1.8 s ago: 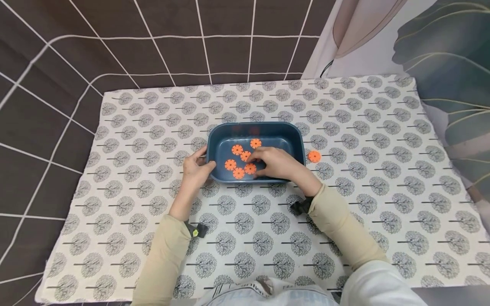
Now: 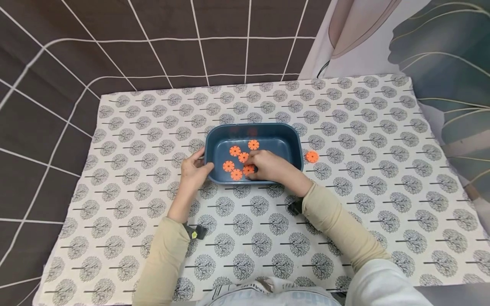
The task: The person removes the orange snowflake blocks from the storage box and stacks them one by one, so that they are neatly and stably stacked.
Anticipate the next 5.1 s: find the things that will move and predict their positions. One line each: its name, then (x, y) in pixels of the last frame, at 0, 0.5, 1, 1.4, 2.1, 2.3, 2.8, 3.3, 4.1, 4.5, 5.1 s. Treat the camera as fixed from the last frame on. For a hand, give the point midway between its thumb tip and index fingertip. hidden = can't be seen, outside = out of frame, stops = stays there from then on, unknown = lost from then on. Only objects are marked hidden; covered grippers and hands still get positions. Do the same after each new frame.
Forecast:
orange snowflake block: (248, 170) (255, 159) (287, 139) (307, 138) (311, 151) (312, 152) stops
right hand: (247, 173) (255, 161) (288, 140) (308, 138) (313, 153) (314, 155) (314, 157) (314, 157) (319, 150) (307, 139) (271, 142)

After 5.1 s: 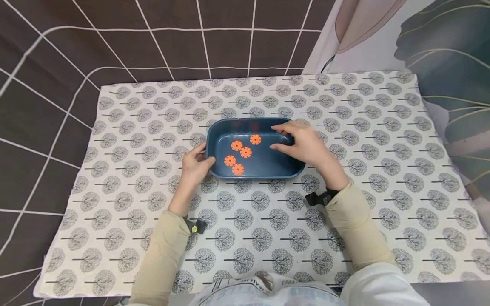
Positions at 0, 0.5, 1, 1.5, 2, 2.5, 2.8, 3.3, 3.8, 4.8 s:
orange snowflake block: (238, 169) (238, 169) (237, 169) (238, 169) (238, 168) (238, 168) (237, 168) (237, 168) (238, 169) (247, 158)
right hand: (274, 138) (245, 154) (236, 167) (239, 170) (238, 170) (239, 169) (237, 170) (236, 170) (236, 171) (246, 160)

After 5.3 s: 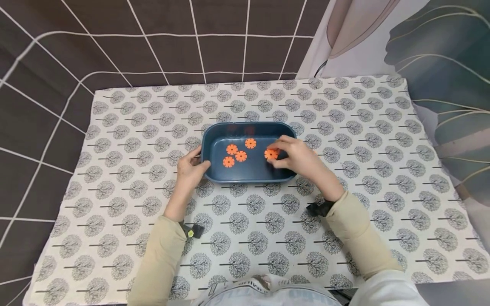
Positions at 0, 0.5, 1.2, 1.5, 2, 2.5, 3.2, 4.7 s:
orange snowflake block: (271, 155) (297, 148) (313, 152) (312, 152) stops
right hand: (271, 156) (298, 149) (316, 153) (314, 154) (312, 157) (312, 157) (312, 156) (272, 136)

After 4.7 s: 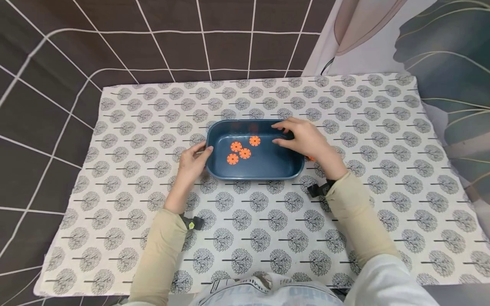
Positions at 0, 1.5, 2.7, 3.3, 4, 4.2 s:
orange snowflake block: (255, 141) (254, 143) (256, 146) (259, 139) (282, 137) (294, 136)
right hand: (276, 134) (252, 145) (255, 147) (258, 141) (283, 140) (294, 139)

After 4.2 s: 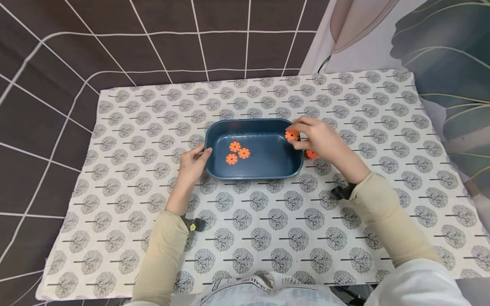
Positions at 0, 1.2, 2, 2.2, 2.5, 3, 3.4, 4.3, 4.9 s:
orange snowflake block: (292, 135) (313, 149) stops
right hand: (292, 138) (315, 151) (315, 152) (315, 152) (314, 153) (315, 151) (314, 146) (279, 129) (252, 145)

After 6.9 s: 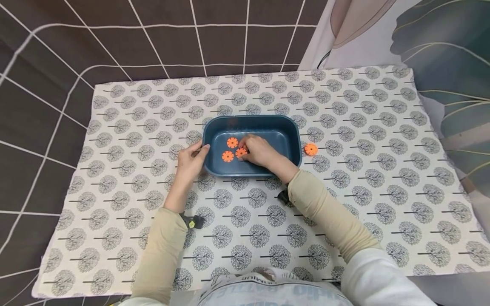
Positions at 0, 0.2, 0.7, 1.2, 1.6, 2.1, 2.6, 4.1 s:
orange snowflake block: (241, 153) (241, 153) (242, 154) (243, 148) (253, 141) (275, 136) (302, 135) (312, 148)
right hand: (242, 153) (242, 153) (242, 154) (243, 150) (252, 141) (275, 137) (303, 136) (315, 150)

